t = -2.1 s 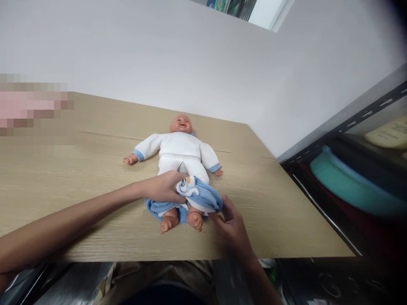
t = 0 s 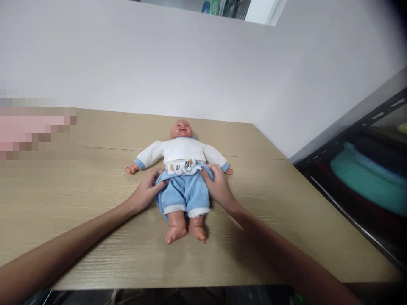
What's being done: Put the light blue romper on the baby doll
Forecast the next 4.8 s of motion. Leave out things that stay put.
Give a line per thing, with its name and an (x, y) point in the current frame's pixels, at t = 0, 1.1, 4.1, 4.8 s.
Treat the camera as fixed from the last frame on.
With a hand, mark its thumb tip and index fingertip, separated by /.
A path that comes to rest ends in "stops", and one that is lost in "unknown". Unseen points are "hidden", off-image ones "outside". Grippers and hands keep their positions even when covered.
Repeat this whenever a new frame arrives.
baby doll in white top: (184, 170) (191, 176) stops
light blue romper: (184, 187) (194, 189) (187, 192) (187, 188)
left hand: (168, 180)/(167, 177) (175, 169)/(173, 173) (163, 155)/(161, 162) (162, 158)/(162, 162)
right hand: (200, 168)/(201, 171) (200, 169)/(198, 166) (214, 165)/(213, 171) (157, 162)/(147, 160)

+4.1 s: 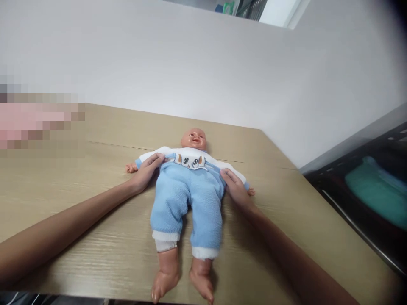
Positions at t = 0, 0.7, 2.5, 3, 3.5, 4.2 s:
left hand: (166, 156)/(164, 162) (164, 159)/(164, 163) (164, 148)/(162, 153) (175, 145)/(174, 149) (175, 148)/(173, 149) (167, 163)/(170, 155)
right hand: (219, 170)/(217, 176) (160, 163)/(149, 159) (175, 151)/(175, 153) (178, 148)/(179, 151) (181, 149)/(181, 150) unknown

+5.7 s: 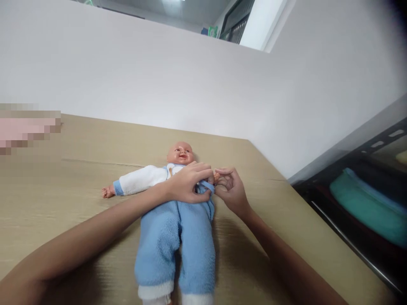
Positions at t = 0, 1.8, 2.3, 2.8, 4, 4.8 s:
left hand: (209, 190)/(210, 187) (196, 164)/(198, 164) (193, 169)/(197, 168) (190, 168)/(194, 172) (163, 184)/(165, 182) (148, 189)/(147, 191)

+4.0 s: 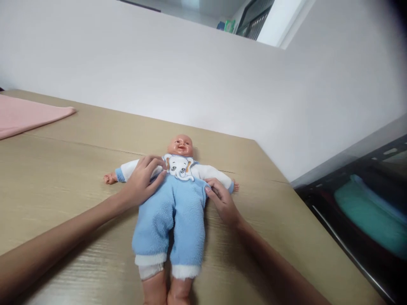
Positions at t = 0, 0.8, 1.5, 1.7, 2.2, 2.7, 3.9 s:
left hand: (164, 172)/(166, 170) (150, 175)/(149, 178) outside/(133, 243) outside/(131, 250) outside/(124, 259) (177, 304)/(181, 256) (202, 189)/(203, 172)
right hand: (204, 188)/(203, 193) (198, 208)/(193, 204) outside/(150, 251) outside/(152, 257) (178, 280)/(179, 241) outside/(201, 254) (221, 192)/(227, 180)

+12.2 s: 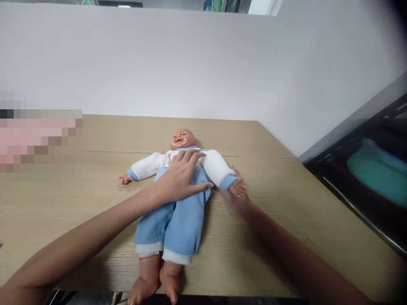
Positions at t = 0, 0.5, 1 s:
light blue romper: (175, 204) (180, 199) (182, 200)
left hand: (210, 183)/(207, 157) (158, 163)/(154, 164) (167, 170)/(166, 172)

